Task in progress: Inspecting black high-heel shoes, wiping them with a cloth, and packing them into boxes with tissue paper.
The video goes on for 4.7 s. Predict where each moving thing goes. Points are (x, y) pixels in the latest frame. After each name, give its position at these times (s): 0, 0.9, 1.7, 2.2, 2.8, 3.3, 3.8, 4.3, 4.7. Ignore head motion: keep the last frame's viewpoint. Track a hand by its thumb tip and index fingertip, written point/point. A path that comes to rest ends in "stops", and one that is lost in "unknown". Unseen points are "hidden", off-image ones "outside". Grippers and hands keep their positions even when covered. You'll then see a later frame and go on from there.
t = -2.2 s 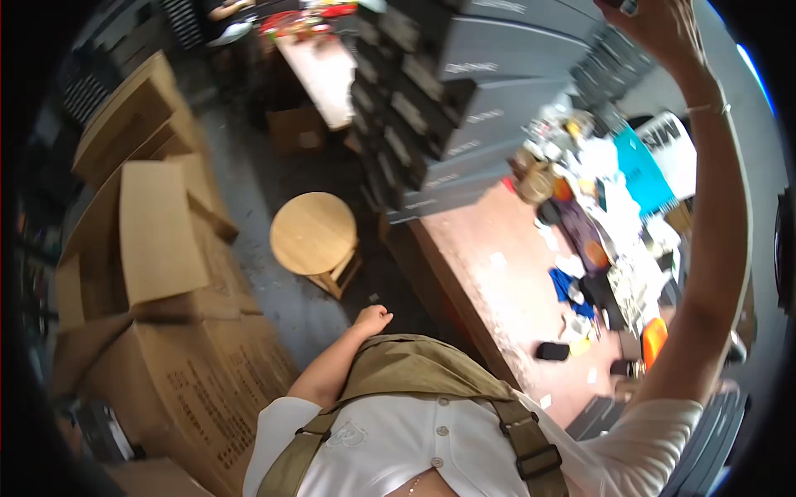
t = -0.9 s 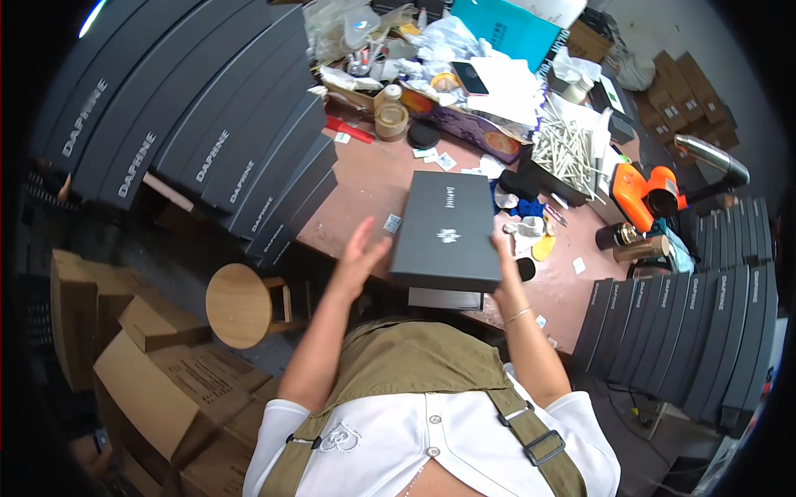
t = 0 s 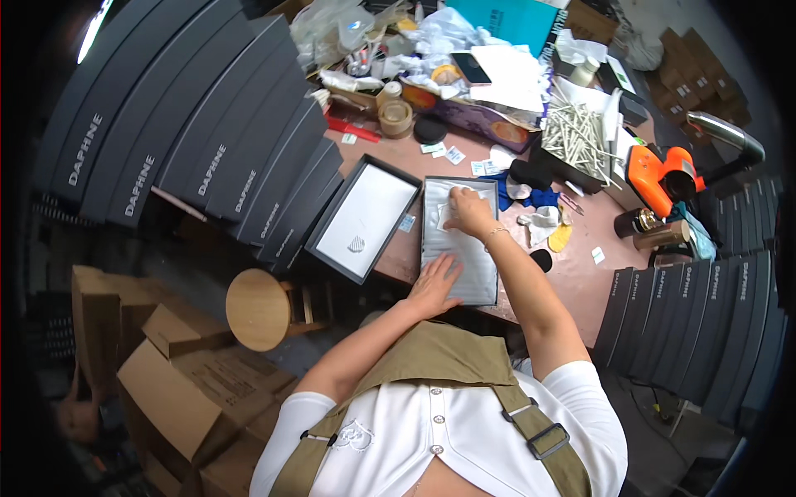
white ribbed foam wrapping sheet: (460, 244) (467, 236) (424, 222) (424, 222) (424, 222) (424, 231) (429, 236) (471, 239) (468, 241)
bunch of white paper tags: (448, 214) (545, 214) (470, 213) (410, 240) (466, 218) (464, 219) (469, 218) (475, 218) (480, 218)
white fabric shoe bag: hidden hidden (446, 216) (441, 232) (579, 264) (595, 285) stops
left hand: (461, 300)/(464, 264) (465, 279)/(473, 266) (410, 246)/(412, 239) (381, 247)/(391, 245) (427, 240)/(430, 235) (452, 263)/(452, 234) (460, 270)/(452, 247) (458, 265)/(457, 242) (436, 247)/(420, 224)
right hand: (450, 226)/(458, 192) (545, 235)/(539, 231) (440, 251)/(435, 249) (443, 270)/(452, 239) (580, 288)/(590, 263) (471, 247)/(475, 231) (491, 237)/(492, 235) (550, 254)/(548, 254) (452, 297)/(445, 277)

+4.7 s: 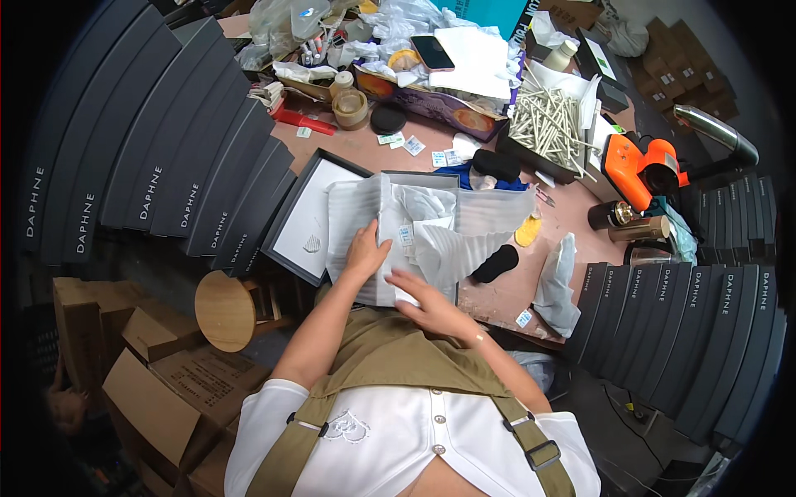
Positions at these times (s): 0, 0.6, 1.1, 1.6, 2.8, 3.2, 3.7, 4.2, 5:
dark grey shoebox base: (419, 239) (417, 241) (433, 223) (419, 224) stops
white ribbed foam wrapping sheet: (420, 240) (421, 253) (407, 253) (415, 239) (435, 217) stops
white fabric shoe bag: (425, 206) (425, 206) (425, 206) (424, 200) (416, 259) (301, 170) (316, 201) stops
black patent high-heel shoe: hidden hidden hidden hidden (462, 225) (463, 211) (397, 225) (397, 225) (372, 258)
white shoe support stick: hidden hidden hidden hidden hidden (481, 219) (407, 246) hidden hidden
crumpled white tissue wad: hidden hidden hidden hidden hidden (449, 188) (449, 188) (449, 188) (374, 235)
left hand: (390, 245)/(373, 221) (381, 248)/(375, 233) (386, 235)/(385, 216) (411, 256)/(412, 233) (377, 282)/(382, 253) (273, 208)/(272, 201) (398, 235)/(392, 215) (365, 210)/(402, 209) (343, 239)/(371, 235)
right hand: (404, 301)/(396, 280) (444, 267)/(440, 249) (491, 246)/(470, 235) (437, 223)/(442, 198) (471, 246)/(455, 216) (523, 227)/(500, 212) (416, 269)/(419, 261) (456, 183)/(464, 159) (386, 257)/(385, 231)

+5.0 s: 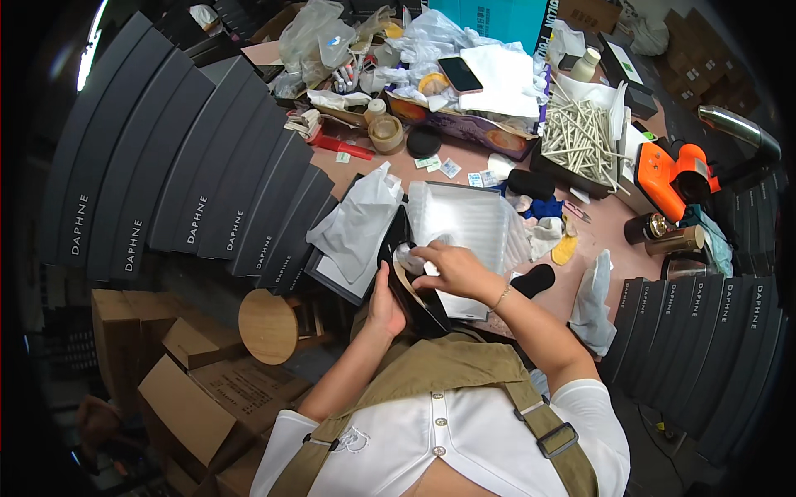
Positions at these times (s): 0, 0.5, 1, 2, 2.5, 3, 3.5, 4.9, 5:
black patent high-heel shoe: (412, 280) (424, 291) (409, 282) (413, 307) (426, 301) (427, 313) (418, 296) (411, 283) (417, 282)
crumpled white tissue wad: (412, 258) (447, 208) stops
left hand: (384, 261)/(411, 257) (394, 272)/(422, 269) (379, 271)/(409, 265) (394, 254)/(404, 255) (413, 243)/(422, 247) (419, 260)/(423, 259) (394, 252)/(412, 255) (372, 260)/(413, 261) (378, 260)/(417, 261)
right hand: (425, 278)/(424, 254) (415, 276)/(419, 268) (437, 281)/(436, 252) (414, 315)/(409, 306) (414, 287)/(418, 281) (421, 304)/(431, 302) (436, 329)/(420, 310) (465, 240)/(463, 234) (464, 238)/(453, 216)

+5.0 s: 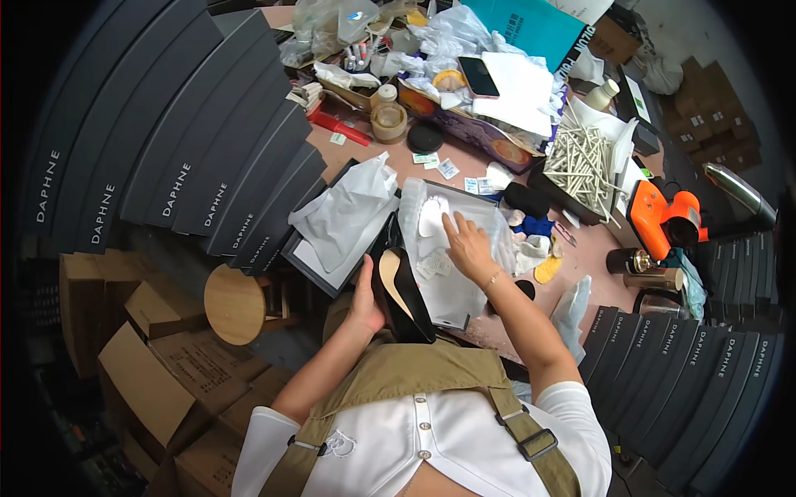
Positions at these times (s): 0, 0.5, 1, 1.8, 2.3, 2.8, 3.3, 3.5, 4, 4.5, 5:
black patent high-heel shoe: (399, 282) (396, 279) (389, 281) (393, 282) (403, 285) (413, 287) (415, 288) (418, 294) (429, 297) (381, 254) (390, 273)
black oval polishing sponge: (524, 291) (524, 291) (524, 291) (524, 291) (524, 291) (524, 291) (524, 291) (524, 291) (524, 291) (524, 291) (503, 301)
crumpled white tissue wad: (438, 204) (438, 204) (434, 227) (435, 213) (401, 268) (418, 280) (422, 278) (434, 292) (464, 299) stops
white shoe toe insert: (430, 220) (398, 271) (386, 261) (386, 261) hidden hidden hidden hidden hidden hidden hidden
left hand: (363, 254)/(402, 260) (364, 256)/(398, 253) (376, 272)/(392, 269) (376, 269)/(392, 269) (390, 275)/(381, 259) (404, 282)/(398, 265) (422, 273)/(402, 233) (431, 286)/(420, 241) (437, 289)/(436, 250) (392, 239)/(412, 232) (404, 258)/(427, 255)
right hand: (451, 242)/(444, 219) (416, 282)/(419, 278) (435, 239)/(432, 228) (434, 229)/(438, 203) (395, 277)/(413, 265) (415, 288)/(430, 279) (418, 272)/(434, 233) (435, 284)/(438, 243) (485, 230)/(454, 233) (478, 257)/(466, 247) (512, 306)/(510, 290)

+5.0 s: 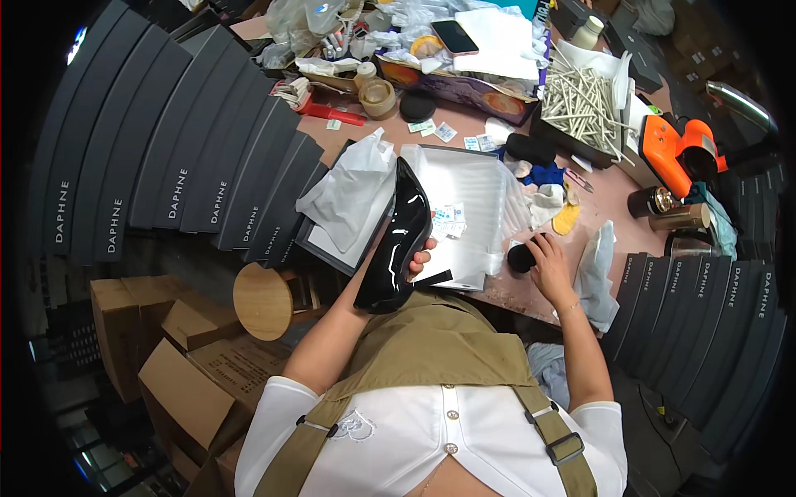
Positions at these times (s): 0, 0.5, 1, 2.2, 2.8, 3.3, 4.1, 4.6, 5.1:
black patent high-heel shoe: (397, 240) (409, 241) (422, 268) (448, 254) (378, 214) (374, 214) (383, 261) (377, 245) (412, 205)
black oval polishing sponge: (522, 257) (544, 246) (426, 264) (516, 191) (496, 269) (453, 282) (417, 238) (421, 257) (536, 196)
left hand: (408, 222)/(432, 217) (416, 225)/(430, 232) (431, 270)/(430, 251) (408, 221)/(462, 232) (328, 191)/(367, 183) (333, 203)/(352, 189) (399, 259)/(418, 242) (381, 238)/(403, 230) (409, 219)/(435, 224)
right hand: (534, 263)/(529, 245) (536, 255)/(546, 229) (434, 280)/(441, 272) (508, 182)/(510, 160) (491, 267)/(485, 244) (456, 285)/(452, 264) (426, 258)/(412, 223) (443, 276)/(438, 249) (510, 220)/(534, 180)

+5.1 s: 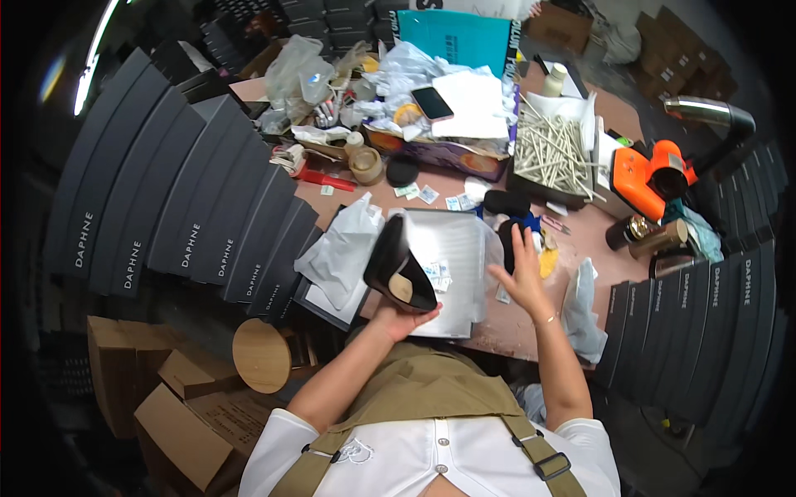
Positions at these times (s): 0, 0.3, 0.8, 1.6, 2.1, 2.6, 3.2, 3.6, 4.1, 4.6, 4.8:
white fabric shoe bag: (582, 312) (582, 312) (582, 312) (582, 312) (582, 312) (582, 312) (466, 284) (396, 283) (382, 333) (338, 239) (352, 234)
black patent high-heel shoe: (398, 265) (460, 258) (448, 285) (449, 288) (435, 298) (412, 283) (450, 274) stops
black patent high-heel shoe: hidden hidden hidden hidden hidden hidden hidden (428, 245) (453, 326) (466, 264) (424, 274)
left hand: (396, 278)/(420, 281) (438, 322)/(439, 306) (444, 317)/(429, 286) (421, 301)/(410, 282) (442, 296)/(438, 292) (425, 291)/(418, 270) (439, 294)/(430, 268) (338, 294)/(365, 277) (318, 306)/(339, 299) (372, 272)/(360, 250) (385, 274)/(405, 265)
right hand: (486, 270)/(505, 230) (467, 277)/(450, 254) (479, 270)/(437, 277) (479, 276)/(435, 274) (467, 290)/(431, 290) (480, 292)/(475, 298) (496, 310)/(486, 290) (392, 353)/(372, 337) (441, 330)/(429, 312) (484, 305)/(494, 279) (451, 328)/(453, 301)

